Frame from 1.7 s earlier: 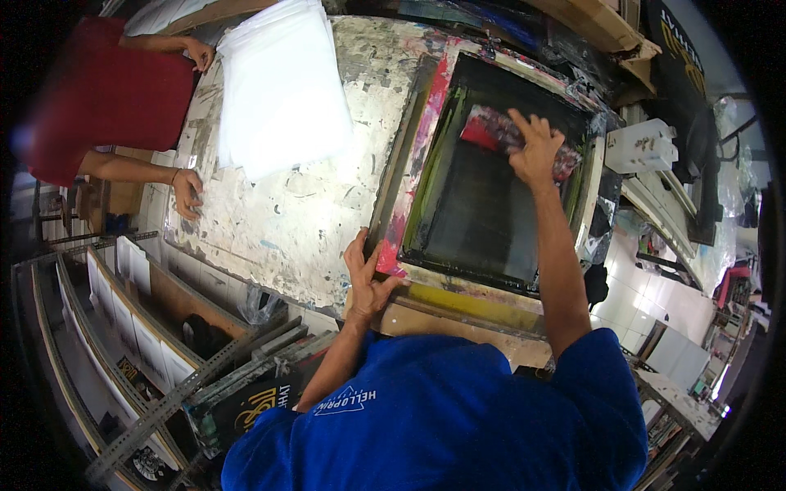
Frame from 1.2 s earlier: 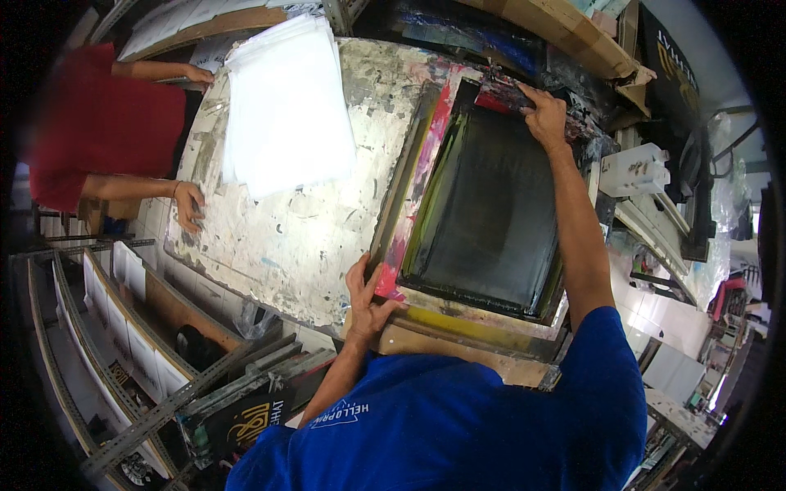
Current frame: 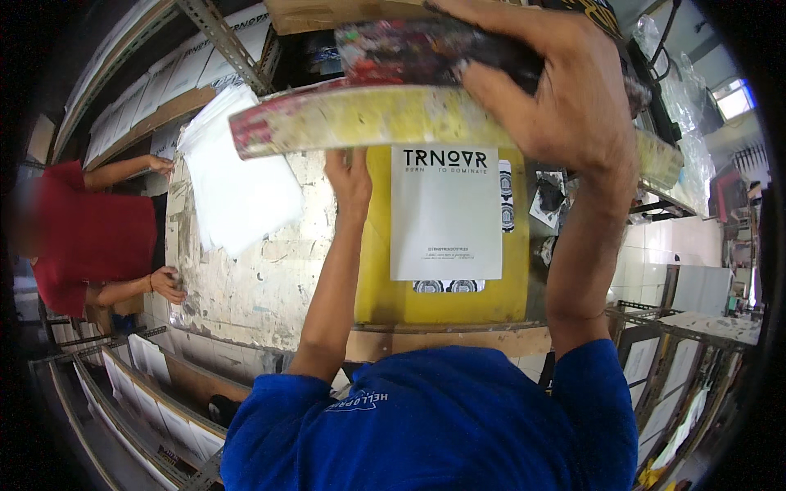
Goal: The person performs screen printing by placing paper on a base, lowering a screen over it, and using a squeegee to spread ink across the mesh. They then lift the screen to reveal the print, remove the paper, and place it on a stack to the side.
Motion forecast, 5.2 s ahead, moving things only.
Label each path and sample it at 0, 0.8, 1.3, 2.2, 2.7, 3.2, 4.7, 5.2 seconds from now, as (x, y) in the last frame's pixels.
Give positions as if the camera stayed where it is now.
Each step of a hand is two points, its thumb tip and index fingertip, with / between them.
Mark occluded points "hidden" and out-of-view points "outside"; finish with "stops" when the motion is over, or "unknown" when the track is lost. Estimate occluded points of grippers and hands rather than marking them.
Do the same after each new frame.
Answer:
paint-stained squeegee: (473, 55) outside outside outside (446, 0) (461, 9) (455, 272) (453, 167)
wooden screen printing frame: (448, 117) (457, 52) (438, 60) (435, 60) (428, 60) (455, 60) (444, 191) (438, 195)
white sheet: (447, 211) (428, 193) (292, 229) (179, 196) (179, 196) hidden hidden hidden
white sheet: (246, 184) (246, 184) (246, 184) (240, 168) (289, 181) (427, 185) hidden hidden
left hand: (361, 142)/(351, 132) (340, 141)/(338, 141) (212, 256)/(212, 258) (299, 183)/(292, 179) (335, 199)/(335, 190) (441, 227)/(440, 197) (385, 304)/(356, 276) (386, 308)/(357, 280)
right hand: (479, 77)/(454, 7) (479, 4)/outside (502, 6)/outside (496, 15)/outside (493, 17)/outside (463, 14)/outside (446, 279)/(429, 247) (450, 178)/(434, 141)

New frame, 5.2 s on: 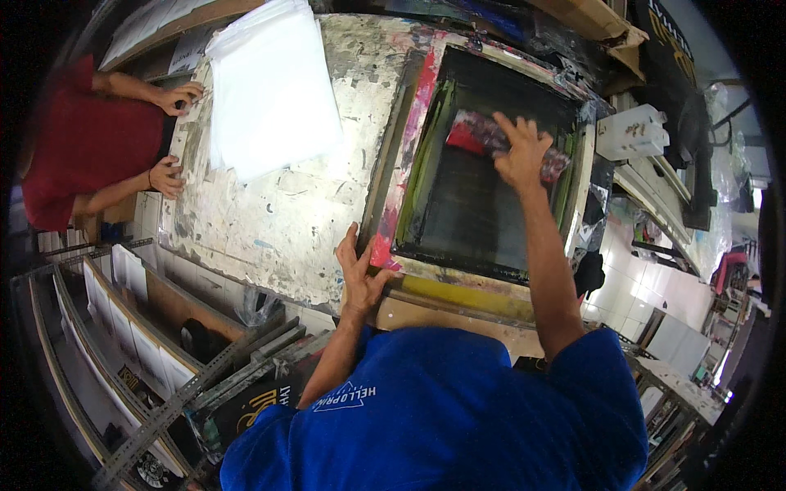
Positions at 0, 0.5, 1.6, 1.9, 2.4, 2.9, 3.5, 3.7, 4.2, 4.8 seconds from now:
paint-stained squeegee: (508, 146) (516, 70) (620, 200) (674, 74) hidden hidden (666, 33) (678, 35) (678, 32) (679, 44)
wooden screen printing frame: (486, 169) (482, 169) (554, 174) (633, 106) (656, 95) (623, 74) (584, 56) (590, 53) (597, 41) (605, 44)
white sheet: hidden hidden (526, 272) (526, 272) (525, 186) (378, 149) (274, 203) (239, 187) stops
white sheet: (275, 92) (275, 92) (275, 92) (275, 92) (275, 92) (275, 92) (275, 92) (275, 92) (271, 88) (422, 157)
left hand: (400, 272)/(377, 236) (402, 274)/(377, 237) (375, 164)/(344, 134) (445, 82)/(437, 69) (449, 83)/(443, 84) (271, 124)/(269, 125) (235, 153)/(218, 149) (330, 119)/(314, 105) (327, 121)/(319, 116) (422, 188)/(418, 160)
right hand: (500, 155)/(497, 114) (513, 76)/(503, 49) (579, 218)/(611, 140) (671, 87)/(661, 21) (702, 78)/(678, 40) unknown

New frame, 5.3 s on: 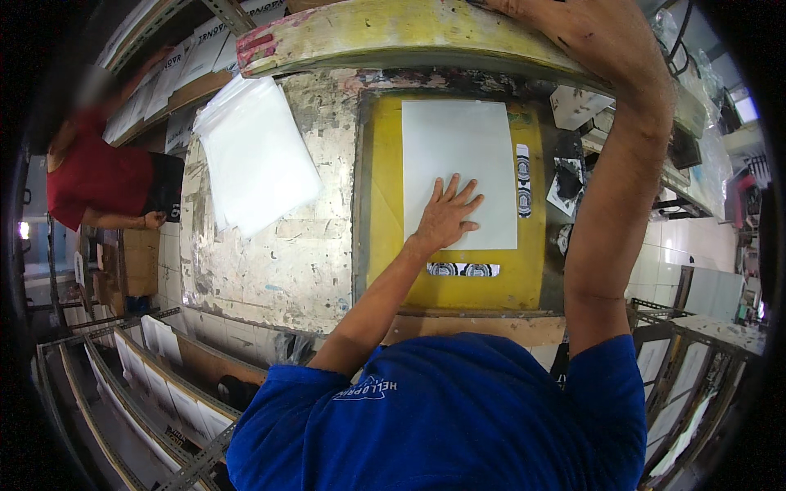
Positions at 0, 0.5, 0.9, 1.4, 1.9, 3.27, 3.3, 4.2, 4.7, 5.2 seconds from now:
paint-stained squeegee: hidden hidden hidden (474, 240) (468, 199) (475, 203) (478, 217) outside outside outside
wooden screen printing frame: (461, 34) (460, 46) (450, 61) (453, 176) (454, 174) (459, 174) (459, 174) (483, 37) (445, 17) (436, 34)
white sheet: (458, 174) (461, 188) (457, 193) hidden hidden hidden hidden (464, 189) (424, 169) (294, 228)
left hand: (477, 228)/(480, 197) (477, 244)/(483, 214) (477, 239)/(478, 201) (401, 285)/(363, 248) (402, 287)/(370, 259) (394, 285)/(357, 259) (391, 281)/(355, 256) (414, 117)/(409, 111) (329, 132)/(326, 135) (216, 253)/(212, 254)
right hand: outside (477, 13)/outside (487, 39)/outside (468, 248)/(455, 217) (464, 208)/(449, 172) (476, 211)/(461, 170) (479, 220)/(462, 179) outside outside outside

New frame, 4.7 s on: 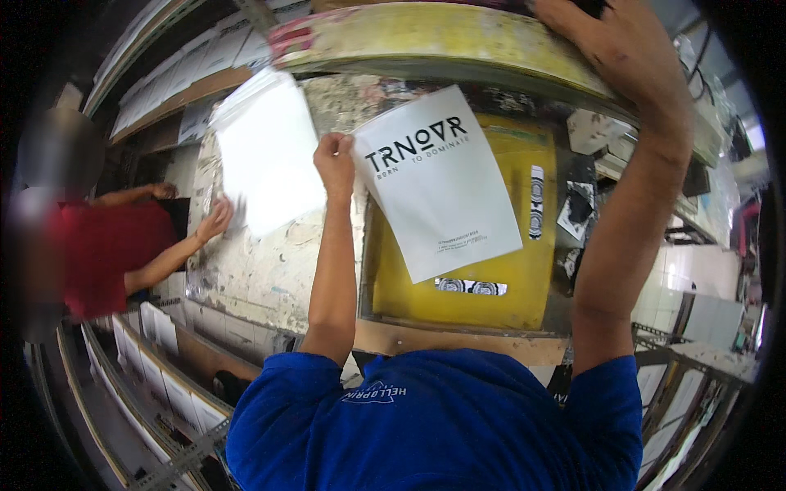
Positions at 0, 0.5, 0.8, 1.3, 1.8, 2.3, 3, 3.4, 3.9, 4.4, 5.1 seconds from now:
paint-stained squeegee: (515, 7) outside outside outside (514, 4) hidden hidden (522, 85) (483, 268) (482, 188) (475, 99)
wooden screen printing frame: (485, 43) (471, 57) (477, 48) (468, 51) (471, 57) (506, 62) (504, 77) (493, 134) (472, 198) (466, 192) (463, 198)
white sheet: (440, 184) (304, 230) (280, 248) (280, 248) (280, 248) (280, 248) hidden hidden hidden hidden hidden
white sheet: (268, 153) (268, 153) (268, 153) (267, 155) (354, 188) (469, 188) (476, 204) (479, 213) stops
left hand: (347, 139)/(345, 141) (224, 250)/(220, 250) (286, 185)/(268, 175) (319, 169)/(315, 170) (392, 211)/(381, 191) (491, 240)/(494, 209) (498, 262)/(504, 231) (483, 255)/(450, 190) (411, 300)/(375, 261) (405, 301)/(380, 272) (408, 305)/(381, 275)
right hand: (540, 5)/outside (553, 16)/outside (566, 15)/outside (550, 22)/outside (546, 22)/outside (532, 17)/outside (538, 26)/outside (535, 103)/(520, 44) (474, 271)/(465, 242) (482, 202)/(466, 164) (478, 108)/(461, 87)

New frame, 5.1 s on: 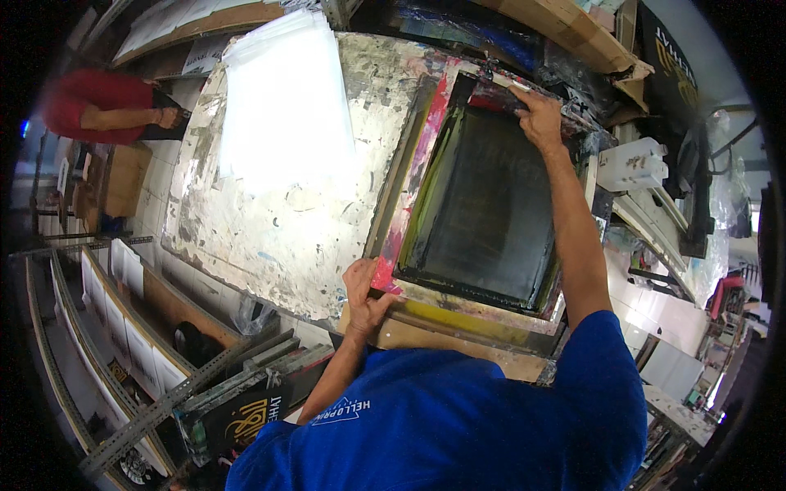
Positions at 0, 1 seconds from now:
paint-stained squeegee: (518, 102) (631, 194)
wooden screen printing frame: (484, 199) (560, 186)
left hand: (404, 296)/(381, 259) (414, 150)/(393, 127)
right hand: (518, 112)/(509, 86) (598, 223)/(635, 147)

